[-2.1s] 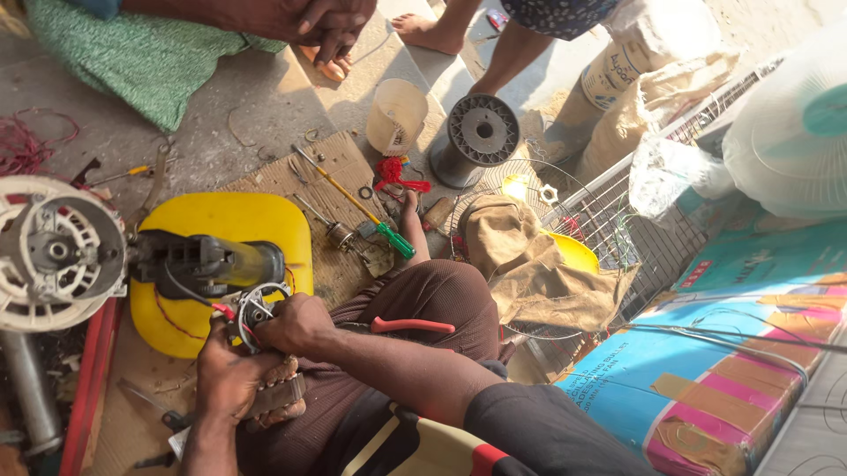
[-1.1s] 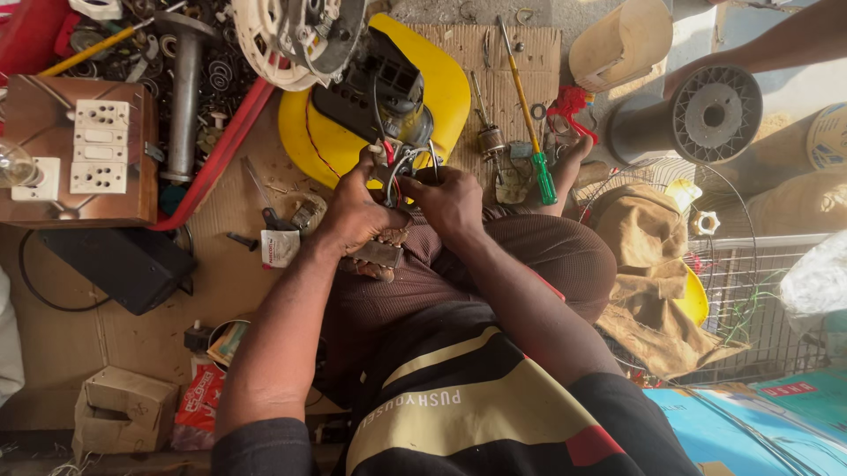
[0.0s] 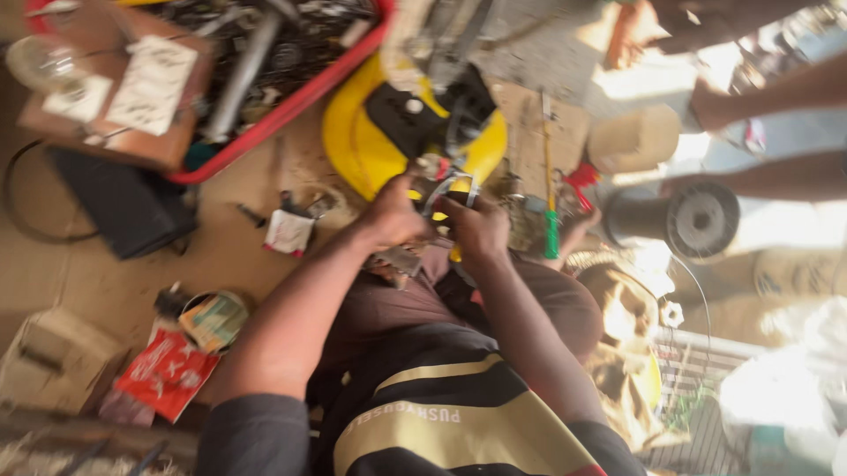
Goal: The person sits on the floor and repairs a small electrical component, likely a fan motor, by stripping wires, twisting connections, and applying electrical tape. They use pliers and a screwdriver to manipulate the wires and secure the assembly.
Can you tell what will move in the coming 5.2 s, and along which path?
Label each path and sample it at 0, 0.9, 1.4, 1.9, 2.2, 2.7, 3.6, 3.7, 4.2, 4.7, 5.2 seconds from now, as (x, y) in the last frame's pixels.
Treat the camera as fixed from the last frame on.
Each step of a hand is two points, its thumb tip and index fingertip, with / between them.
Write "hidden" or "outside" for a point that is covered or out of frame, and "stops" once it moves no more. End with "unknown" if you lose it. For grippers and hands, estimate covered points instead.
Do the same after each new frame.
small yellow-handled screwdriver: (463, 222) (540, 212) (493, 202) hidden hidden hidden (535, 204) (520, 206) (495, 202) (475, 230) (463, 242)
left hand: (431, 234)/(432, 173) (434, 227)/(438, 168) (438, 226)/(437, 171) (436, 224)/(432, 169) (435, 223)/(430, 162) (435, 226)/(432, 170) (432, 227)/(429, 166) (435, 225)/(436, 168) (437, 228)/(442, 172) (435, 233)/(423, 169) (431, 240)/(414, 156)
right hand: (445, 202)/(445, 200) (542, 198)/(542, 197) (474, 206)/(485, 205) (517, 223)/(536, 225) (521, 221)/(525, 222) (510, 238)/(522, 230) (513, 199)/(518, 200) (494, 208)/(495, 206) (477, 201)/(478, 195) (455, 210)/(454, 205) (447, 232)/(444, 218)

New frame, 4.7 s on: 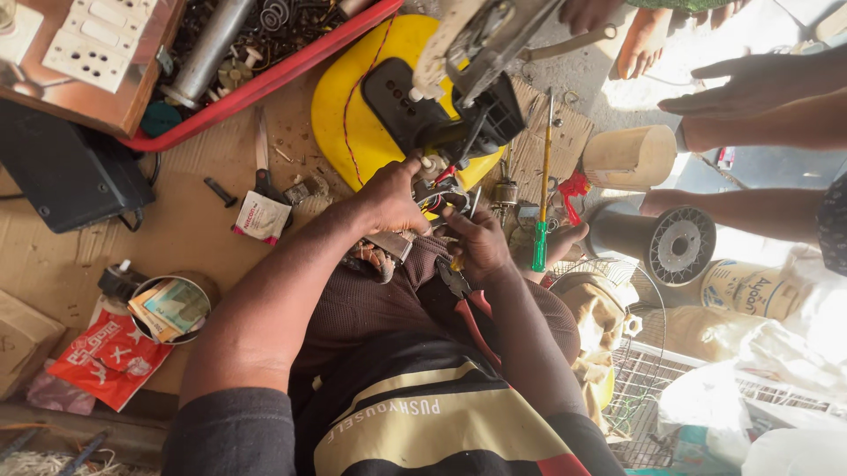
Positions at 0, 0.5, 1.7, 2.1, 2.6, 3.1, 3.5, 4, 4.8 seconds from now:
pink and silver plastic packet: (262, 218) (262, 218) (233, 210) (331, 224) (452, 255) (437, 251) (450, 261) (454, 258) (469, 267)
small yellow-handled screwdriver: (464, 233) (446, 242) hidden (476, 210) stops
left hand: (424, 233)/(418, 159) (420, 242)/(410, 145) (247, 214)/(230, 185) (345, 229)/(330, 204) (433, 255)/(446, 239) (441, 257)/(441, 256) (445, 268)/(442, 276) (464, 276)/(465, 270) (460, 259)/(481, 232)
right hand: (448, 211)/(446, 204) (436, 231)/(434, 215) (474, 235)/(477, 217) (467, 250)/(453, 244) (482, 257)/(480, 237) (445, 282)/(455, 251) (462, 253)/(460, 241) (469, 246)/(465, 234) (463, 268)/(457, 238)

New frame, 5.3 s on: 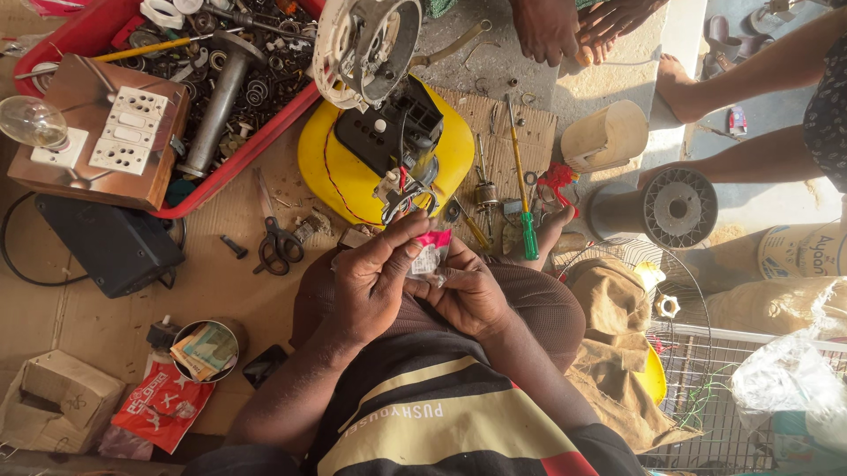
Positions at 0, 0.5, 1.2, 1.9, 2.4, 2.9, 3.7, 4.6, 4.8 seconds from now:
round metal motor end cover: (409, 202) (409, 202) (409, 202) (413, 208) (424, 220) (425, 222) (429, 229) stops
pink and silver plastic packet: (427, 254) (407, 248) (270, 301) (273, 290) hidden hidden hidden hidden hidden
left hand: (414, 248)/(426, 226) (404, 246)/(403, 226) (255, 247)/(217, 222) (434, 192)/(423, 177) (437, 198)/(421, 191) (424, 237)/(424, 196) (411, 249)/(416, 206) (416, 240)/(415, 215) (415, 238)/(414, 223)
right hand: (437, 271)/(425, 234) (434, 259)/(422, 240) (460, 240)/(456, 230) (452, 238)/(454, 222) (420, 222)/(421, 211) (424, 226)/(433, 222) (424, 225)/(437, 198) (434, 224)/(431, 191) (430, 223)/(432, 185)

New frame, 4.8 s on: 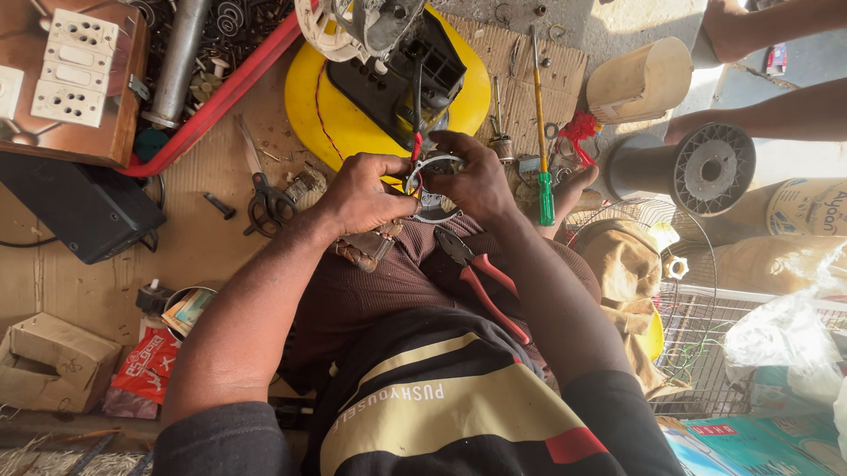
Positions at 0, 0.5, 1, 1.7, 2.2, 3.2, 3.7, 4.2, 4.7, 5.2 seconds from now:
round metal motor end cover: (437, 189) (438, 181) (440, 188) (437, 192) (438, 194) (443, 205) (391, 221) (416, 202) (421, 183) (417, 182)
small metal bearing retainer plate: hidden hidden hidden hidden hidden hidden hidden hidden (511, 177) (535, 194)
left hand: (416, 206)/(415, 187) (422, 212)/(412, 181) (425, 241)/(414, 147) (417, 242)/(419, 178) (418, 243)/(420, 179) (454, 247)/(463, 187) (406, 254)/(411, 205) (408, 245)/(415, 197) (404, 224)/(407, 170) (405, 219)/(407, 165)
right hand: (433, 186)/(436, 141) (439, 183)/(434, 138) (440, 190)/(434, 154) (438, 195)/(431, 158) (439, 194)/(436, 160) (483, 205)/(489, 200) (450, 201)/(454, 202) (452, 173)/(465, 175) (535, 184)/(516, 158) (561, 208)/(551, 184)

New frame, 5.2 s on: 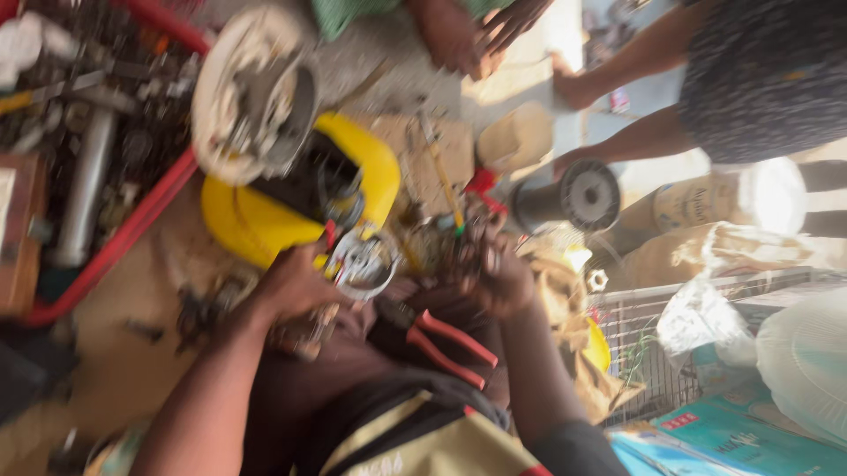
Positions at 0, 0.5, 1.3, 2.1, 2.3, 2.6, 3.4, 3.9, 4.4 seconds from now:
small metal bearing retainer plate: (468, 254) (463, 286) (371, 255) (371, 256) (370, 257) (370, 257) (364, 257) (365, 252) (365, 250)
left hand: (359, 303)/(348, 252) (355, 293)/(345, 236) stops
right hand: (494, 261)/(479, 242) (462, 300)/(465, 285) (366, 266)/(372, 247) (366, 268)/(368, 245) (368, 269)/(368, 246) (362, 267)/(363, 243) (376, 252)/(379, 233) (378, 262)/(383, 236) (372, 255)/(383, 237)

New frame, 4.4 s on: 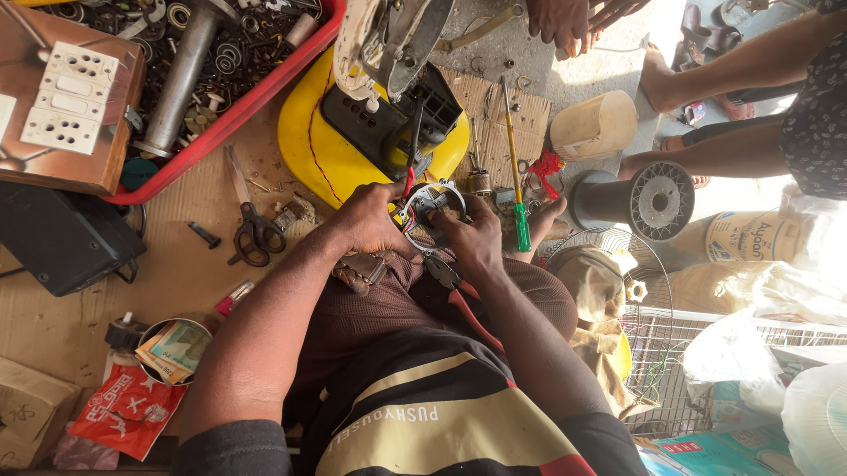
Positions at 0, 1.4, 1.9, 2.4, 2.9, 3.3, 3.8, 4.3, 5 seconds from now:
round metal motor end cover: (433, 216) (430, 201) (426, 207) (431, 204) (427, 205) (429, 201) (429, 202) (429, 203) (427, 187)
left hand: (412, 262)/(416, 191) (420, 211)/(412, 192) (419, 210)/(415, 192) (417, 213)/(413, 195) (415, 219)/(408, 194) (415, 219)/(402, 184) (419, 221)/(400, 178) (419, 223)/(399, 181) (419, 202)/(411, 181)
right hand: (435, 215)/(446, 201) (489, 193)/(486, 189) (434, 229)/(438, 220) (493, 193)/(486, 182) (442, 222)/(439, 209) (436, 221)/(433, 211) (435, 222)/(430, 214) (437, 221)/(432, 213) (429, 207)/(433, 208)

